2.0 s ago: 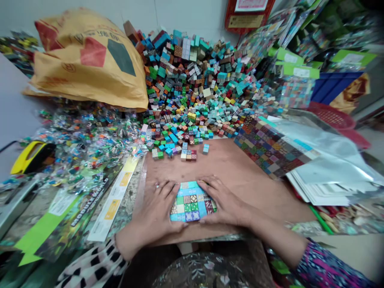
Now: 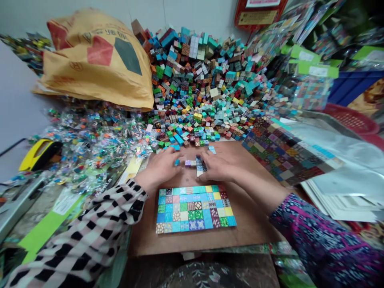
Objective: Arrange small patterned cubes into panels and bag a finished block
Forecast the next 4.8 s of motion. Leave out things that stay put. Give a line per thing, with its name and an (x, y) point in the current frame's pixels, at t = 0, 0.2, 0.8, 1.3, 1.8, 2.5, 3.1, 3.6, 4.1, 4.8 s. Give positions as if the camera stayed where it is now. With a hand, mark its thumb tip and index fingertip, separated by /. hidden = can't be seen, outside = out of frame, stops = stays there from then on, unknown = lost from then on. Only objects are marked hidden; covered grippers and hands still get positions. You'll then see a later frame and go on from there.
pale blue cube: (212, 150) (212, 150) (205, 156) (204, 159) hidden hidden hidden hidden hidden hidden
purple cube piece: (190, 163) (188, 163) (190, 163) (191, 163) (189, 163) (201, 148) (210, 161) (209, 161) hidden hidden
left hand: (182, 166)/(184, 157) (190, 166)/(190, 162) (191, 165)/(191, 165) (191, 164)/(190, 164) (188, 164)/(187, 167) (204, 152)/(205, 149) (202, 174)/(208, 153) (202, 174)/(202, 157) unknown
right hand: (198, 180)/(194, 158) (197, 178)/(192, 156) (208, 157)/(202, 155) (201, 169)/(198, 154) (200, 177)/(195, 161) (199, 147)/(199, 146) (209, 154)/(209, 157) (209, 159)/(205, 159) (206, 177)/(200, 156) (201, 177)/(200, 159)

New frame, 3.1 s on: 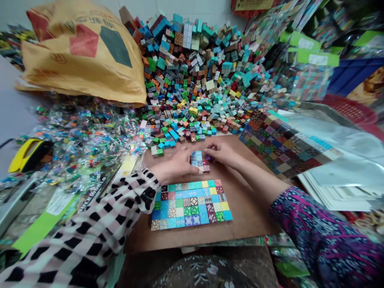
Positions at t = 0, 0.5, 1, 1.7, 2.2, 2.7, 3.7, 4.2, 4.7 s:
small patterned cube panel: (200, 162) (200, 162) (199, 162) (195, 163) (190, 164) (187, 164) (179, 169) (179, 169) (187, 165)
green and white cube piece: (157, 150) (157, 150) (157, 150) (157, 150) (157, 150) (157, 150) (161, 154) (169, 157) (182, 154)
right hand: (205, 149)/(205, 152) (204, 155)/(201, 154) (202, 172)/(196, 152) (197, 173)/(196, 155) (196, 174)/(193, 158) (193, 174)/(192, 156) (175, 155)/(171, 156) (186, 147)/(180, 145) (193, 175)/(192, 157)

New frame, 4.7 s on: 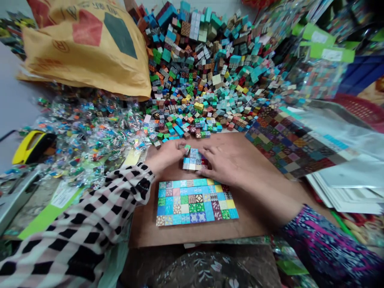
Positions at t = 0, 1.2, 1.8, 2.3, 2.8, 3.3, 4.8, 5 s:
green and brown cube strip: hidden hidden (202, 134) (204, 143) (193, 142) (188, 144) stops
right hand: (198, 172)/(197, 153) (193, 167)/(192, 152) (206, 138)/(203, 132) (207, 145)/(205, 141) (197, 144)/(192, 145) (192, 146)/(185, 146) (214, 131)/(215, 130) (216, 137)/(213, 136)

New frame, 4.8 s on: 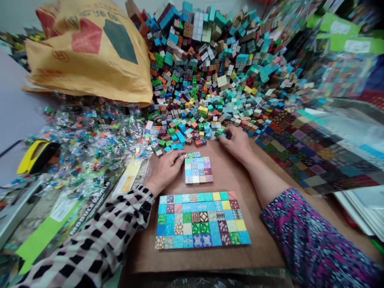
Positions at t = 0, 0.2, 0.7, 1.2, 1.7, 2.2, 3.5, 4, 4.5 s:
right hand: (220, 137)/(221, 135) (222, 143)/(219, 142) (202, 152)/(199, 155) (200, 160)/(195, 146) (196, 185)/(183, 151) (194, 185)/(185, 155) (191, 165)/(187, 151) (233, 135)/(230, 133) unknown

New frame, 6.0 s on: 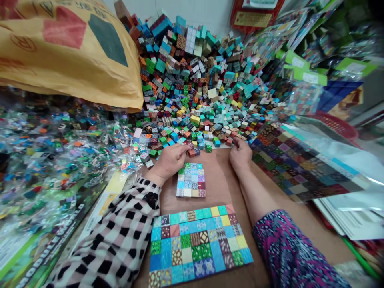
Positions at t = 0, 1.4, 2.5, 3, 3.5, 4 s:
brown and blue cube cluster: (231, 142) (230, 140) (219, 168) (219, 167) (216, 173) (211, 174)
right hand: (235, 146)/(230, 139) (228, 141)/(232, 135) (215, 177)/(211, 163) (214, 176)/(216, 156) (215, 184)/(209, 160) (209, 185)/(196, 164)

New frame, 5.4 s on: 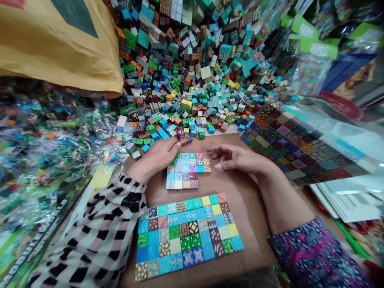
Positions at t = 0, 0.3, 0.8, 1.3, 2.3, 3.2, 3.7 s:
green speckled cube: (202, 135) (202, 135) (201, 134) (201, 132) (205, 153) stops
right hand: (215, 169)/(206, 152) (211, 158)/(209, 152) (198, 137)/(204, 133) (203, 137)/(199, 131) (203, 154)/(205, 154) (208, 133)/(214, 119) (207, 132)/(212, 118)

